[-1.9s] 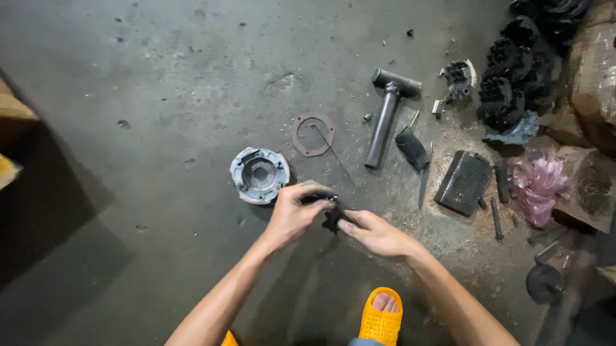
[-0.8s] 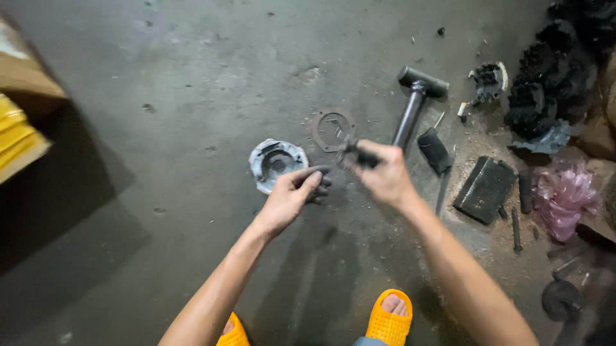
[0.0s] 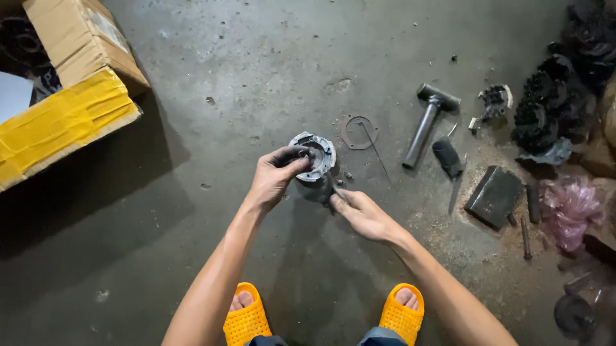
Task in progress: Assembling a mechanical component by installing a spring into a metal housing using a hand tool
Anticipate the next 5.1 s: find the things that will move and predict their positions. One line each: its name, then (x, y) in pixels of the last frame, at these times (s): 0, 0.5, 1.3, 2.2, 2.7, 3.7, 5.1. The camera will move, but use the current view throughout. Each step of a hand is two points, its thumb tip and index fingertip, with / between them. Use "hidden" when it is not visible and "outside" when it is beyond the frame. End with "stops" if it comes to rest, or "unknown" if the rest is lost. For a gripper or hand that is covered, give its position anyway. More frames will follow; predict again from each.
metal pliers: (336, 190) (335, 193) (332, 193) (335, 206) (336, 203) (337, 183) (334, 187)
small metal spring: (310, 157) (316, 178) (318, 183) (320, 194) (321, 190) (306, 153) (319, 175)
left hand: (310, 161)/(306, 149) (314, 188)/(316, 175) (318, 193)/(323, 181) (323, 205)/(327, 192) (325, 202)/(328, 185) (305, 153)/(304, 145) (317, 184)/(322, 174)
right hand: (334, 197)/(334, 213) (333, 202)/(338, 218) (328, 201)/(336, 215) (330, 213)/(342, 230) (330, 210)/(341, 229) (338, 195)/(337, 211) (332, 193)/(333, 212)

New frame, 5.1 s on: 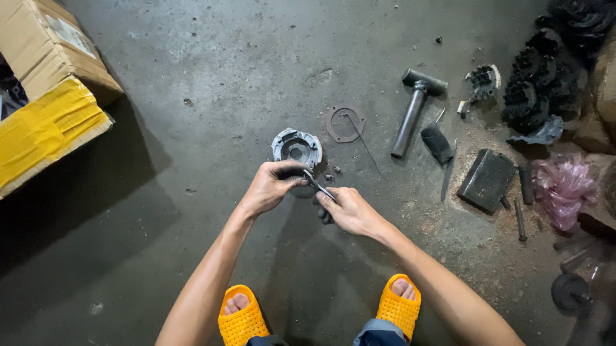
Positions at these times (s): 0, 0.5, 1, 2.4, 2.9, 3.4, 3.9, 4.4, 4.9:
round silver metal housing: (296, 151) (296, 151) (296, 151) (296, 151) (296, 151) (296, 151) (296, 151) (302, 166) (296, 163)
metal pliers: (321, 188) (318, 195) (321, 198) (385, 131) (379, 133) stops
small metal spring: (306, 175) (303, 185) (308, 187) (285, 165) (295, 172) (305, 188) (273, 158) (292, 200) (296, 191)
left hand: (305, 185)/(309, 173) (305, 194)/(309, 182) (309, 197)/(312, 185) (285, 170)/(283, 162) (293, 177)/(291, 175) (297, 192)/(300, 186) (270, 165)/(271, 156) (291, 204)/(290, 199) (297, 198)/(298, 195)
right hand: (320, 193)/(323, 212) (316, 198)/(326, 220) (319, 200)/(332, 225) (385, 144)/(396, 135) (301, 181)/(298, 170) (310, 188)/(311, 182) (327, 174)/(328, 167) (324, 163)/(320, 135) (300, 192)/(300, 185)

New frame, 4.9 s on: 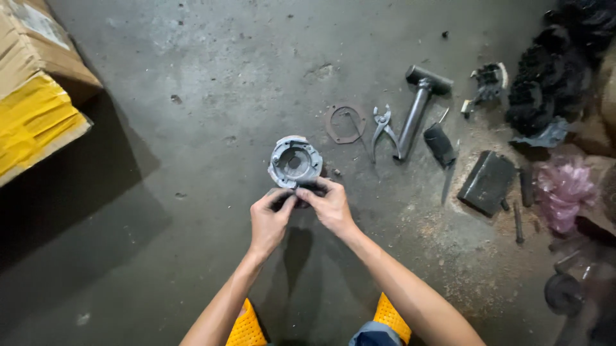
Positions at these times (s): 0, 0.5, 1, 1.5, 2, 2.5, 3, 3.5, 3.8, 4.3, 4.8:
metal pliers: (384, 131) (384, 131) (384, 131) (384, 131) (384, 131) (385, 126) (318, 157) (306, 162) (340, 163) (347, 163) (328, 169)
small metal spring: (295, 191) (299, 164) (297, 153) (298, 151) hidden hidden hidden hidden hidden hidden hidden
left hand: (295, 200)/(297, 197) (295, 173)/(297, 166) (295, 154)/(294, 154) (295, 155)/(294, 155) (292, 153)/(294, 154) (296, 155)/(293, 154) (296, 156)/(293, 156) (297, 158)/(292, 159) (300, 163)/(294, 158) (313, 182)/(278, 148) (319, 186)/(327, 169)
right hand: (299, 193)/(298, 185) (305, 169)/(306, 162) (315, 146)/(312, 141) (304, 148)/(307, 143) (308, 151)/(316, 143) (374, 134)/(399, 122) (320, 167)/(327, 172) (309, 169)/(311, 171) (339, 168)/(333, 160) (347, 174)/(350, 167) (334, 178)/(339, 187)

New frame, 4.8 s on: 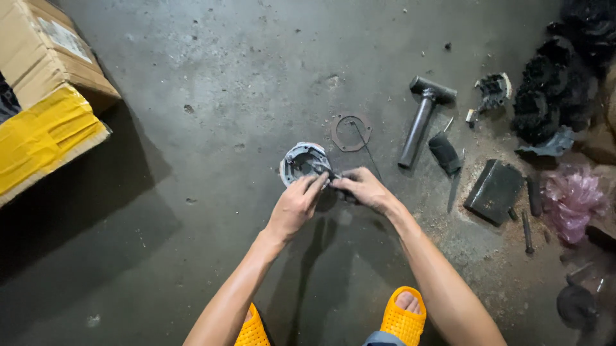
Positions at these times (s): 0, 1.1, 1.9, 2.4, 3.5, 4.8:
round silver metal housing: (305, 165) (308, 170) (309, 174) (313, 172) (312, 174) (316, 178)
metal pliers: (330, 175) (334, 172) (332, 167) (343, 187) (344, 180) (350, 180)
left hand: (321, 191)/(329, 175) (312, 166)/(311, 167) (306, 168)/(308, 168) (316, 198)/(309, 150) (325, 199)/(324, 195) (314, 173)/(313, 171)
right hand: (336, 183)/(341, 192) (335, 178)/(335, 188) (335, 178)/(336, 183) (338, 197)/(342, 189) (332, 193)/(337, 199) (342, 183)/(339, 195)

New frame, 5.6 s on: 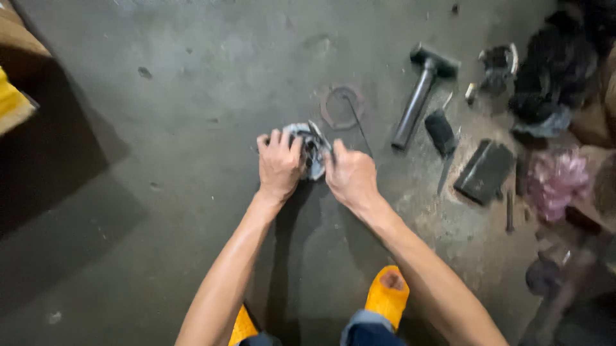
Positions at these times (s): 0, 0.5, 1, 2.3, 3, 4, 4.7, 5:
round silver metal housing: (303, 151) (308, 153) (301, 153) (299, 170) (304, 171) (302, 171) (303, 171) (307, 173)
metal pliers: (326, 146) (379, 173) hidden hidden (394, 192) stops
thin metal hook tool: (358, 124) (358, 124) (353, 124) (329, 162) (323, 166) (314, 169) (304, 155) (300, 154)
left hand: (301, 143)/(299, 143) (302, 142)/(305, 140) (319, 180)/(287, 132) (307, 158)/(307, 160) (321, 169)/(307, 140) (318, 167)/(310, 151) (316, 157)/(308, 144) (313, 155)/(300, 148)
right hand: (327, 156)/(338, 153) (381, 181)/(384, 179) (361, 150)/(374, 139) (347, 164)/(345, 164) (335, 175)/(331, 173) (329, 174)/(331, 176) (321, 159)/(328, 157) (321, 155)/(328, 153)

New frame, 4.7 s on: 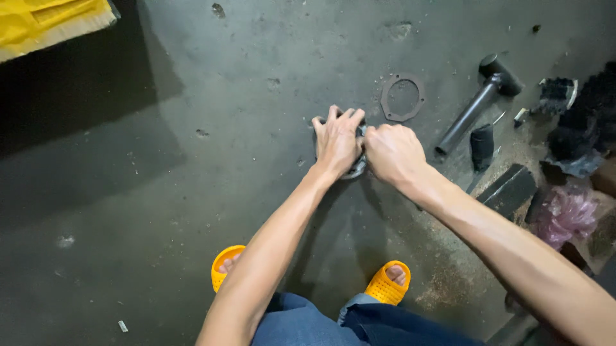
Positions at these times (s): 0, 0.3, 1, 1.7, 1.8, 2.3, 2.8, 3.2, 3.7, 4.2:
round silver metal housing: (346, 151) (353, 154) (355, 156) (353, 145) (352, 144) (352, 148) (358, 144) (354, 146) stops
thin metal hook tool: (365, 136) (364, 133) (377, 119) (363, 178) (381, 177) (386, 152) (379, 143) (378, 143) (374, 141) hidden
left hand: (362, 141)/(361, 126) (363, 138)/(356, 127) (356, 142)/(353, 117) (360, 144)/(366, 128) (351, 150)/(354, 137) (363, 136)/(360, 138) (363, 141)/(373, 111) (368, 144)/(366, 111) (366, 142)/(365, 118) (365, 136)/(365, 122)
right hand: (373, 143)/(378, 144) (376, 140)/(381, 140) (393, 129)/(396, 122) (366, 189)/(361, 185) (378, 184)/(373, 179) (394, 162)/(395, 158) (387, 152)/(391, 149) (383, 153)/(384, 152) (378, 154)/(379, 149) (379, 141)/(386, 142)

